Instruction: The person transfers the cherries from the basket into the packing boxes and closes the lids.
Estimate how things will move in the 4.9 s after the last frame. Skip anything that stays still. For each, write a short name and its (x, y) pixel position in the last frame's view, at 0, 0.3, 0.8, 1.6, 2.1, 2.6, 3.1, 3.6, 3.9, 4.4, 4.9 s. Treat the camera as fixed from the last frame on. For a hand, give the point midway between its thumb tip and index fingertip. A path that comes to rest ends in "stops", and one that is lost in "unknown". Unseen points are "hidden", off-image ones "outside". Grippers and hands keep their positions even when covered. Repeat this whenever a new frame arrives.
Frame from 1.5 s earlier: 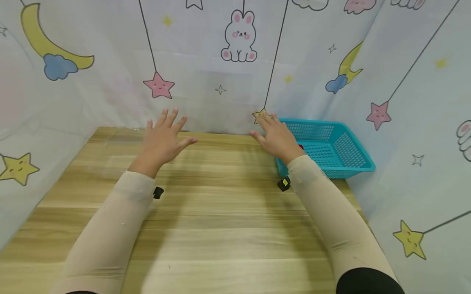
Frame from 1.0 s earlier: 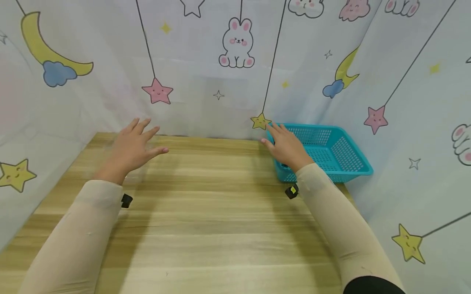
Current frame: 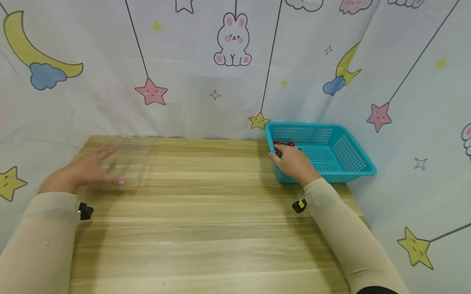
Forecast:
turquoise plastic basket: (319, 153) (319, 153) (311, 152) (298, 153) (293, 153) stops
clear plastic packing box: (123, 165) (134, 163) (161, 166) (193, 163) (202, 163) stops
red cherry: hidden hidden (274, 151) (274, 151) (274, 151) (274, 151) (274, 151) (274, 151) (274, 151) (261, 149) (267, 151)
left hand: (119, 163) (130, 164) (156, 166) (190, 164) (200, 164) (202, 164) (197, 161) (190, 165) stops
right hand: (267, 151) (265, 151) (258, 151) (245, 152) (239, 152) (236, 152) (241, 138) (259, 133) (266, 144) (266, 151) (267, 153)

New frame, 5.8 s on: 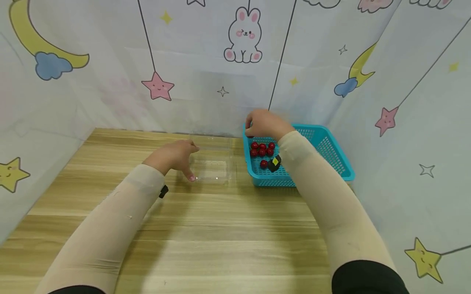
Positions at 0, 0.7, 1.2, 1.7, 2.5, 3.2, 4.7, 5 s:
red cherry: (249, 134) (203, 170) (198, 175) stops
red cherry: (272, 146) (272, 146) (272, 146) (272, 146) (272, 146) (273, 147) (225, 151) (210, 165)
right hand: (244, 134) (202, 170) (197, 174) (222, 147) (265, 142) (270, 145) (220, 152) (206, 165)

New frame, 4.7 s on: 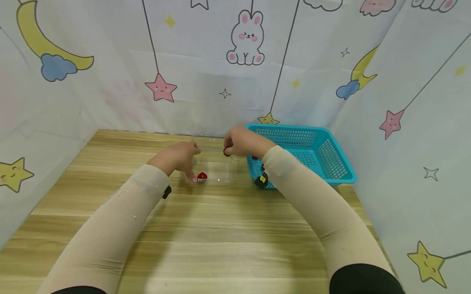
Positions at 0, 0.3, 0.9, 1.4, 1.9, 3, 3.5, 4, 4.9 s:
red cherry: (227, 152) (212, 166) (204, 175) stops
red cherry: (272, 155) (272, 155) (272, 155) (272, 155) (272, 155) (272, 156) (271, 155) (273, 149) (237, 140)
right hand: (222, 153) (208, 167) (202, 176) (214, 155) (252, 138) (268, 156) (267, 157) (271, 151) (233, 143)

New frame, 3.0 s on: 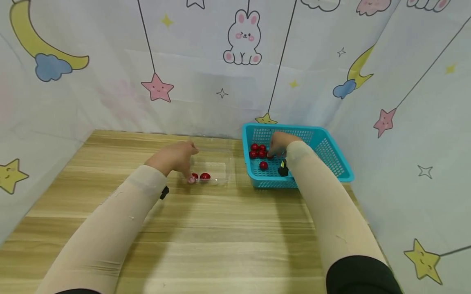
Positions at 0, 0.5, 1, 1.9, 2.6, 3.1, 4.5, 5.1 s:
red cherry: (269, 155) (269, 154) (270, 148) (234, 140) (214, 174) (209, 176) stops
right hand: (265, 156) (265, 156) (268, 150) (230, 143) (209, 174) (205, 178) (257, 145) (257, 156)

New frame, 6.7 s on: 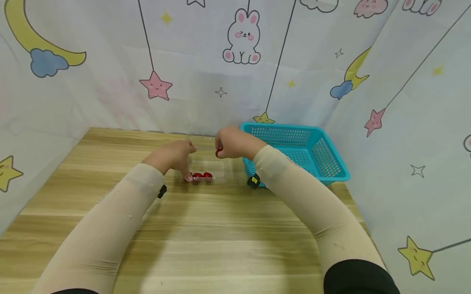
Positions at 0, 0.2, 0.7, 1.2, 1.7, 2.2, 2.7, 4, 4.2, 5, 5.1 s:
red cherry: (219, 153) (216, 160) (217, 175) stops
red cherry: (261, 164) (261, 164) (261, 164) (261, 164) (261, 164) (261, 164) (261, 165) (235, 138) (219, 150) (200, 168) (199, 169)
right hand: (215, 154) (213, 161) (212, 174) (212, 164) (241, 139) (255, 153) (254, 163) (229, 139) (214, 150) (199, 167) (198, 168)

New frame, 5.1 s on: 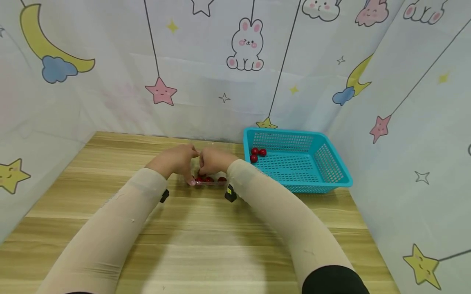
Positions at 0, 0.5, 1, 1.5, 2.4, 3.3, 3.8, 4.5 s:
red cherry: (263, 153) (263, 153) (263, 153) (263, 153) (263, 152) (257, 138) (222, 142) (206, 171)
right hand: (201, 171) (209, 156) (243, 135) (256, 145) (260, 155) (256, 139) (218, 144) (203, 171)

